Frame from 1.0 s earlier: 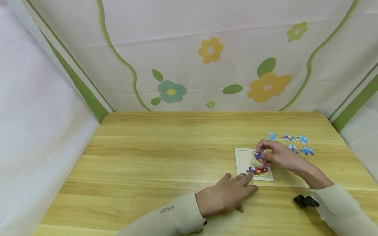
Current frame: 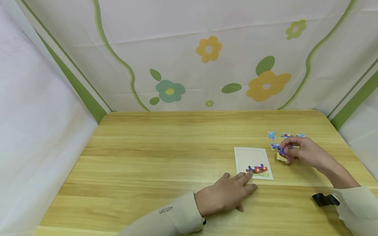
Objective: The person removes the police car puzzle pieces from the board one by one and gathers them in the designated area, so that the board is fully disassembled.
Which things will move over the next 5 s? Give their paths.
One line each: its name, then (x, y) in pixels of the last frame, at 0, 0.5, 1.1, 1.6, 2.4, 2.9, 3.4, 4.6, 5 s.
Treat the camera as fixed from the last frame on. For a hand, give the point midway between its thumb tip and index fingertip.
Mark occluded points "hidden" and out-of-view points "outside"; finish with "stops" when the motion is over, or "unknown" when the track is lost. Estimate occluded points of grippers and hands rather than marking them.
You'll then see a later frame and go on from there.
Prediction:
right hand: (285, 150) (281, 154) (281, 155) (281, 155) (285, 159) (285, 159) (280, 156) (260, 161) (256, 164)

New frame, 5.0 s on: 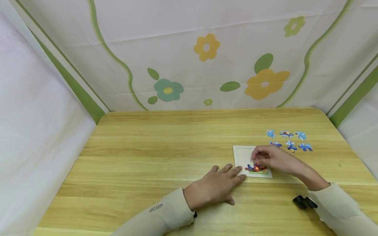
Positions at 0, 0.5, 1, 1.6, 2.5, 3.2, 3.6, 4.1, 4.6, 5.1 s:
purple and red edge puzzle piece with green strip: (253, 169) (253, 169) (253, 169) (254, 169) (254, 168) (269, 159) (281, 155) (296, 153) (299, 155) (298, 157)
right hand: (255, 162) (255, 164) (254, 164) (253, 165) (255, 164) (272, 155) (285, 152) (299, 151) stops

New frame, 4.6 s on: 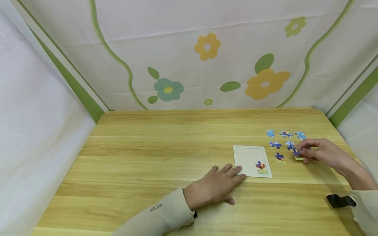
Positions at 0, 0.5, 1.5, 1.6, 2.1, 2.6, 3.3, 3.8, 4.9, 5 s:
right hand: (301, 152) (299, 154) (301, 156) (300, 156) (301, 157) (301, 157) (288, 157) (271, 160) (262, 165) (262, 165)

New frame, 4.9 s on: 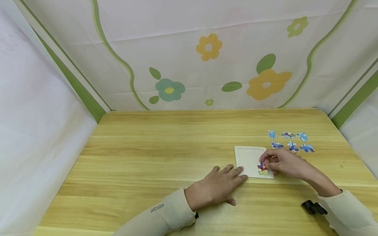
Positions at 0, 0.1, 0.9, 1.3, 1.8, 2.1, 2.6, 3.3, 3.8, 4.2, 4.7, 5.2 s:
red, purple and pale green corner puzzle piece: (263, 168) (263, 169) (263, 169) (264, 169) (267, 168) (273, 162) (297, 156) (314, 159) stops
right hand: (263, 165) (263, 166) (263, 166) (264, 167) (269, 164) (276, 159) (300, 152) (317, 153) (317, 156) (318, 158) (319, 157) (321, 159)

